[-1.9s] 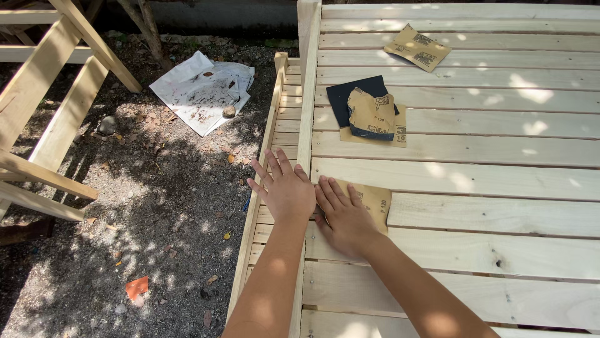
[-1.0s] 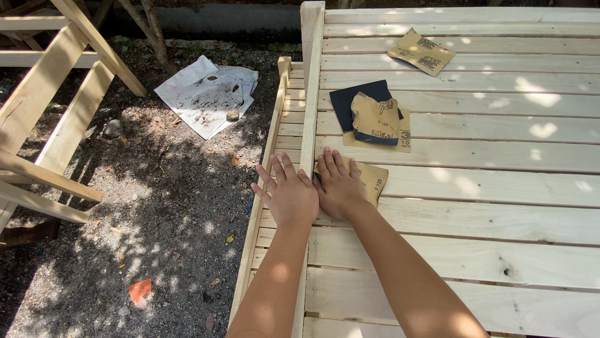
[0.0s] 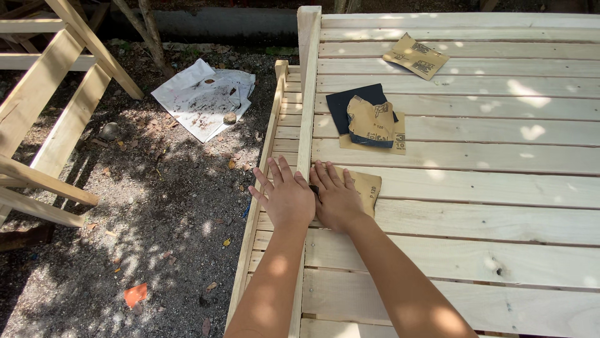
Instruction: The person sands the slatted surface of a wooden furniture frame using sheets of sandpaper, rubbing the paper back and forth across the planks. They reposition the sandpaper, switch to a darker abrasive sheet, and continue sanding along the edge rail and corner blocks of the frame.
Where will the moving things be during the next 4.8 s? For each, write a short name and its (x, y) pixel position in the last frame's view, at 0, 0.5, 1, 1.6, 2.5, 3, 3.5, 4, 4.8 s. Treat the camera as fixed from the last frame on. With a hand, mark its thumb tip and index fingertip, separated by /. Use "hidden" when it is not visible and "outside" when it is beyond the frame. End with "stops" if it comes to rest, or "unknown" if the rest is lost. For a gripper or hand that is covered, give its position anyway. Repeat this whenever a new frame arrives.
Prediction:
tan-backed sandpaper sheet: (352, 191) (351, 187) (354, 193) (351, 191) (375, 200) (407, 229) (415, 227) (424, 233) (412, 194)
left hand: (297, 174)/(278, 157) (296, 174)/(277, 157) (297, 176)/(279, 159) (293, 175)/(274, 157) (296, 174)/(279, 153) (346, 209)/(326, 185) (347, 209)/(324, 183) (339, 200)/(312, 178) (347, 195)/(316, 170)
right hand: (312, 198)/(314, 169) (312, 189)/(313, 163) (312, 196)/(315, 169) (311, 195)/(315, 168) (329, 201)/(335, 174) (363, 229)/(365, 198) (368, 227)/(372, 195) (376, 235)/(381, 202) (368, 186)/(376, 164)

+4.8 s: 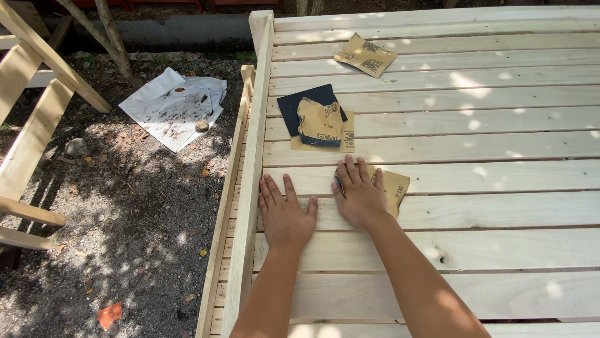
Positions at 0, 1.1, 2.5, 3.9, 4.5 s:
tan-backed sandpaper sheet: (379, 190) (420, 213) (427, 213) (439, 201) (393, 198)
left hand: (314, 195)/(282, 173) (311, 200)/(281, 181) (357, 207)/(330, 180) (328, 203)/(314, 180) (305, 205)/(293, 181)
right hand: (335, 186)/(343, 162) (374, 196)/(388, 174) (378, 207)/(386, 180) (390, 183)/(403, 162) (349, 190)/(354, 167)

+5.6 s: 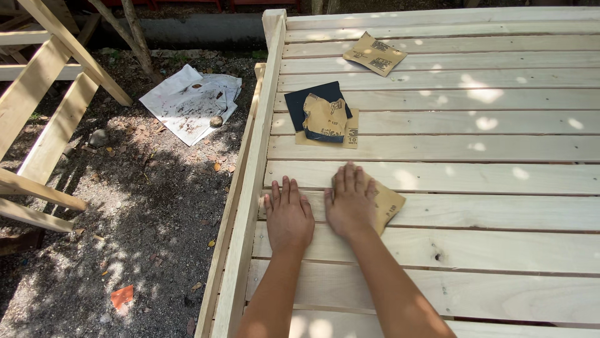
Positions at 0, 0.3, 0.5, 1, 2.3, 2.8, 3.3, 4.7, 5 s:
tan-backed sandpaper sheet: (372, 199) (437, 197) (475, 208) (431, 197) (386, 195) (362, 197) (489, 208) (514, 220) (366, 206)
right hand: (328, 189)/(342, 167) (393, 180)/(407, 160) (428, 178)/(451, 162) (386, 181)/(400, 160) (343, 186)/(353, 165) (319, 189)/(332, 166) (442, 177)/(466, 162) (467, 186)/(491, 172) (327, 206)/(332, 182)

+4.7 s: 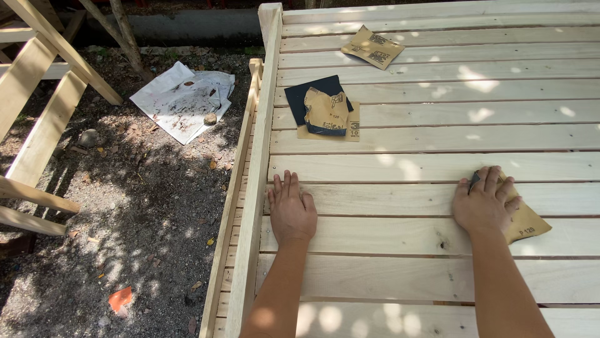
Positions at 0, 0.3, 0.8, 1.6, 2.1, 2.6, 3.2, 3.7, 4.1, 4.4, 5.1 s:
tan-backed sandpaper sheet: (510, 209) (366, 199) (460, 214) (410, 222) (451, 247) (433, 185) (420, 184) (430, 201) (445, 223) (426, 197) (423, 188)
left hand: (302, 192)/(291, 174) (301, 189)/(290, 171) (313, 199)/(295, 177) (307, 208)/(292, 186) (311, 210)/(290, 188) (357, 212)/(337, 185) (367, 204)/(346, 177) (365, 205)/(345, 178) (367, 206)/(348, 180) stops
right hand: (465, 178)/(487, 163) (327, 201)/(332, 177) (403, 201)/(427, 177) (361, 212)/(372, 187) (399, 239)/(409, 208) (384, 174)/(396, 150) (373, 175)/(384, 149) (381, 189)/(393, 165) (396, 204)/(411, 183) (379, 183)/(391, 160) (378, 186)/(384, 163)

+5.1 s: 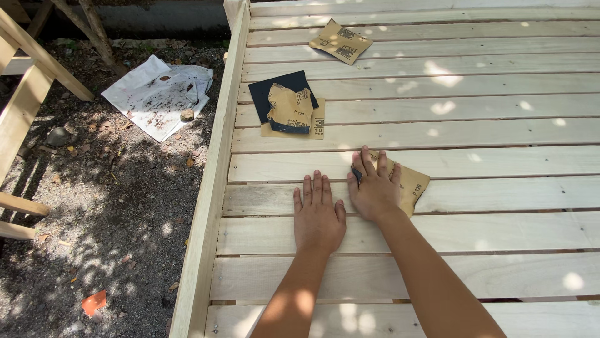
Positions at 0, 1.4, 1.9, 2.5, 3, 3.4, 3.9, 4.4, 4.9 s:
tan-backed sandpaper sheet: (396, 183) (405, 183) (405, 190) (394, 195) (367, 193) (373, 196) (386, 183) (389, 171) (392, 159)
left hand: (339, 202)/(324, 177) (339, 201)/(321, 175) (339, 202)/(321, 177) (344, 197)/(332, 176) (343, 189)/(347, 186) (331, 190)/(322, 174) (330, 199)/(316, 175) (335, 198)/(321, 171) (335, 197)/(321, 171)
right hand: (352, 182)/(358, 159) (357, 175)/(369, 153) (355, 183)/(368, 158) (367, 163)/(361, 157) (346, 233)/(351, 181) (347, 223)/(351, 187) (347, 194)/(359, 168) (350, 179)/(364, 153) (350, 162)/(365, 138)

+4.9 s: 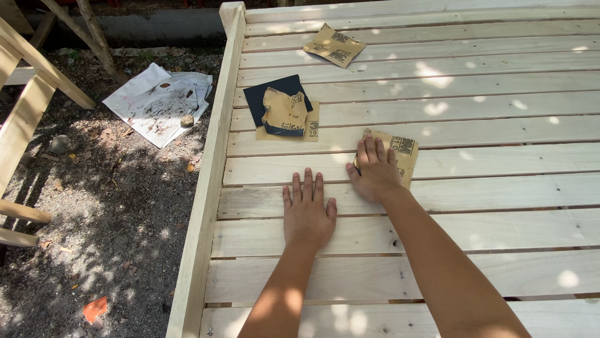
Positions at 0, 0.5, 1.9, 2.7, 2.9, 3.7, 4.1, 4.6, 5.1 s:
tan-backed sandpaper sheet: (389, 161) (394, 177) (442, 164) (452, 172) (448, 171) (442, 171) (450, 172) (407, 160) (404, 158)
left hand: (333, 200)/(318, 174) (336, 194)/(321, 169) (334, 187)/(320, 163) (358, 173)/(355, 159) (357, 167)/(354, 165) (362, 162)/(366, 163) (330, 157)/(327, 156) (300, 184)/(287, 174) (306, 183)/(294, 172)
right hand: (348, 165)/(362, 140) (354, 184)/(365, 158) (412, 163)/(408, 154) (413, 165)/(417, 149) (410, 165)/(412, 151) (401, 165)/(404, 151) (413, 159)/(417, 159) (381, 167)/(378, 157) (383, 164)/(375, 156)

